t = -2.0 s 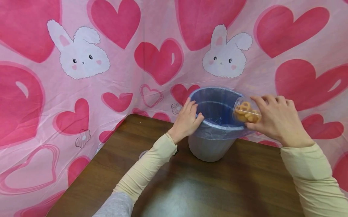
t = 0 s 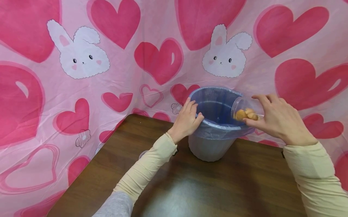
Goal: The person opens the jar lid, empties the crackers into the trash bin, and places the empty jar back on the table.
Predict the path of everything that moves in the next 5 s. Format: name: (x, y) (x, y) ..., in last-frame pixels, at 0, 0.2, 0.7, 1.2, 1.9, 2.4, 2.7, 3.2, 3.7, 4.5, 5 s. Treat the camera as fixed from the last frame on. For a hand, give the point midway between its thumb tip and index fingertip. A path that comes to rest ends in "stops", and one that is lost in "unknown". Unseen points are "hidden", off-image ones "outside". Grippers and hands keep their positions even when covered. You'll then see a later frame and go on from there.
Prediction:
right hand: (251, 111) (250, 110) (253, 113) (253, 112) (253, 110) (254, 109) (255, 108) (255, 108) (255, 107) (258, 104) (262, 103)

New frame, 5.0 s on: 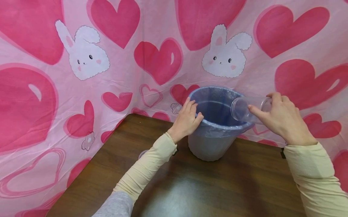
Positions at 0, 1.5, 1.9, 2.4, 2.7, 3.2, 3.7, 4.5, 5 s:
clear plastic jar: (251, 109) (253, 110) (253, 111) (255, 113) (258, 115) (261, 119) (263, 123) (266, 128) (263, 133)
right hand: (261, 103) (261, 108) (263, 110) (265, 113) (266, 117) (268, 122) (268, 126) (268, 132) (265, 137)

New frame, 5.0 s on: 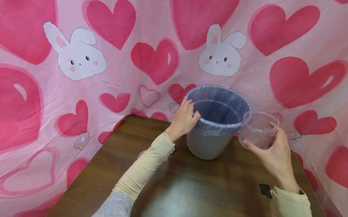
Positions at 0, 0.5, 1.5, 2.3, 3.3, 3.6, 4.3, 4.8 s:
clear plastic jar: (258, 130) (252, 135) (238, 146) (226, 154) (218, 160) (217, 161) (214, 164) (212, 165)
right hand: (260, 134) (253, 139) (239, 149) (226, 159) (219, 164) (218, 166) (216, 169) (213, 170)

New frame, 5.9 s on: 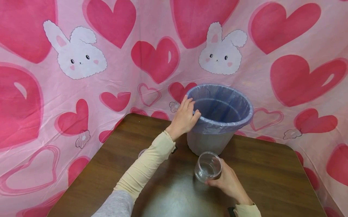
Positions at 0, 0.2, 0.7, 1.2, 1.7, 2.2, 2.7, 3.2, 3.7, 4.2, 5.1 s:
clear plastic jar: (208, 168) (208, 168) (208, 169) (207, 171) (207, 173) (206, 174) (206, 176) stops
right hand: (209, 173) (209, 173) (209, 174) (209, 176) (209, 177) (208, 179) (207, 180) (206, 181) (206, 183) (207, 184) (210, 186)

